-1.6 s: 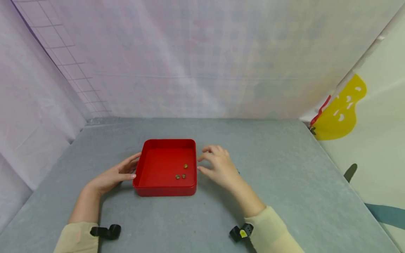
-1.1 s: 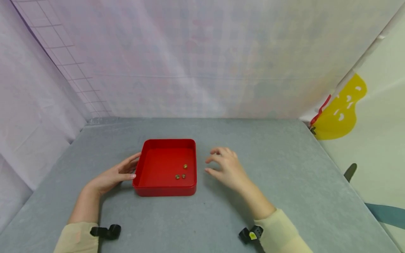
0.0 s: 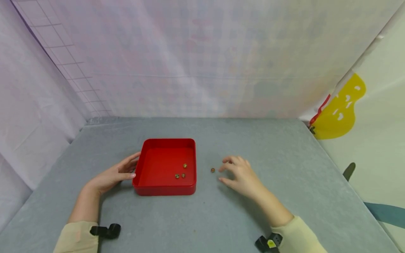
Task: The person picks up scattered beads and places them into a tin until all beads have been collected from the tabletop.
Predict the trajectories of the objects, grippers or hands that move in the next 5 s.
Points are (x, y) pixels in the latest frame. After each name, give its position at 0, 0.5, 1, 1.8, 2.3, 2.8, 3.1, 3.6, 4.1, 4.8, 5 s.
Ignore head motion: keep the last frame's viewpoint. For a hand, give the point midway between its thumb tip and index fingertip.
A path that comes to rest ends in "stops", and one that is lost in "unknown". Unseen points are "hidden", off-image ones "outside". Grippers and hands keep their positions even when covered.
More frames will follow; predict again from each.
green glass bead: hidden hidden hidden (229, 187) (229, 186) (227, 183) (227, 182) (224, 178) (221, 175) (211, 169) (208, 168)
right hand: (225, 175) (229, 178) (232, 181) (233, 185) (233, 185) (231, 183) (231, 181) (229, 178) (225, 175) (216, 170) (213, 168)

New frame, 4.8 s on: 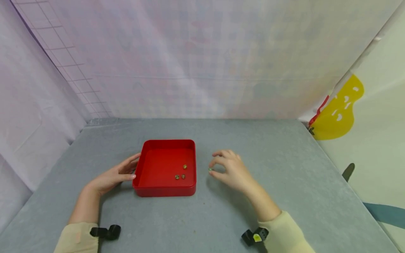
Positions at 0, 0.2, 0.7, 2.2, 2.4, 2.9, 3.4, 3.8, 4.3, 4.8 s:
green glass bead: (211, 170) (208, 168) (200, 166) (180, 165) (178, 165) (177, 166) (177, 170) stops
right hand: (216, 170) (213, 169) (206, 166) (186, 165) (184, 166) (183, 166) (183, 166) (184, 166) (187, 166) (192, 166)

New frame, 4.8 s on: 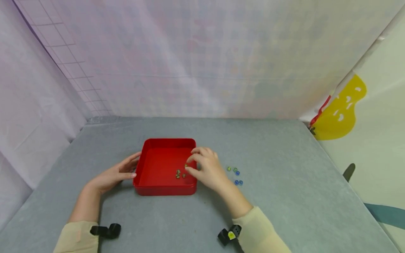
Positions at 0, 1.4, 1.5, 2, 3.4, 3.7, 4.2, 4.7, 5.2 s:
right hand: (193, 165) (212, 167) (213, 167) (217, 169) (218, 170) (218, 170) (218, 168) (217, 166) (215, 165)

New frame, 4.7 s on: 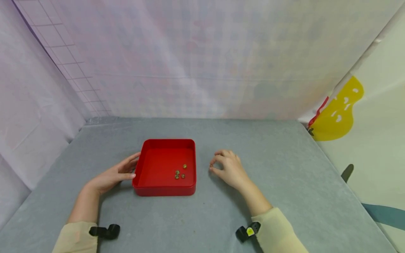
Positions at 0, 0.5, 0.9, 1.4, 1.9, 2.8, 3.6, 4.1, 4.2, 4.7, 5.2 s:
orange glass bead: (211, 167) (209, 165) (205, 162) (200, 161) (195, 162) (184, 162) (179, 161) (178, 162) (178, 162) hidden hidden
right hand: (216, 166) (214, 165) (210, 162) (205, 162) (200, 162) (190, 162) (185, 162) (184, 162) (184, 162) (185, 162) (188, 162)

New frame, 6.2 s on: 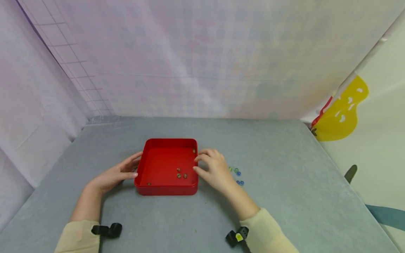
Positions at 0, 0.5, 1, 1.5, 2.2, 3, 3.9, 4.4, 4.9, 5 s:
right hand: (200, 163) (208, 164) (216, 166) (224, 167) (232, 172) (242, 174) (245, 179) stops

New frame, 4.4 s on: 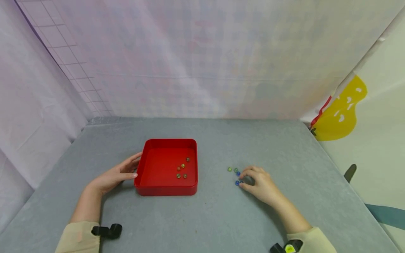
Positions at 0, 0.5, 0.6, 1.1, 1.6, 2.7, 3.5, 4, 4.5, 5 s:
blue glass bead: (241, 182) (241, 182) (241, 182) (241, 181) (240, 179) (234, 172) (219, 163) (206, 161) (199, 162) (189, 164)
right hand: (244, 181) (245, 182) (245, 182) (244, 182) (243, 179) (237, 172) (223, 164) (211, 161) (203, 162) (194, 164)

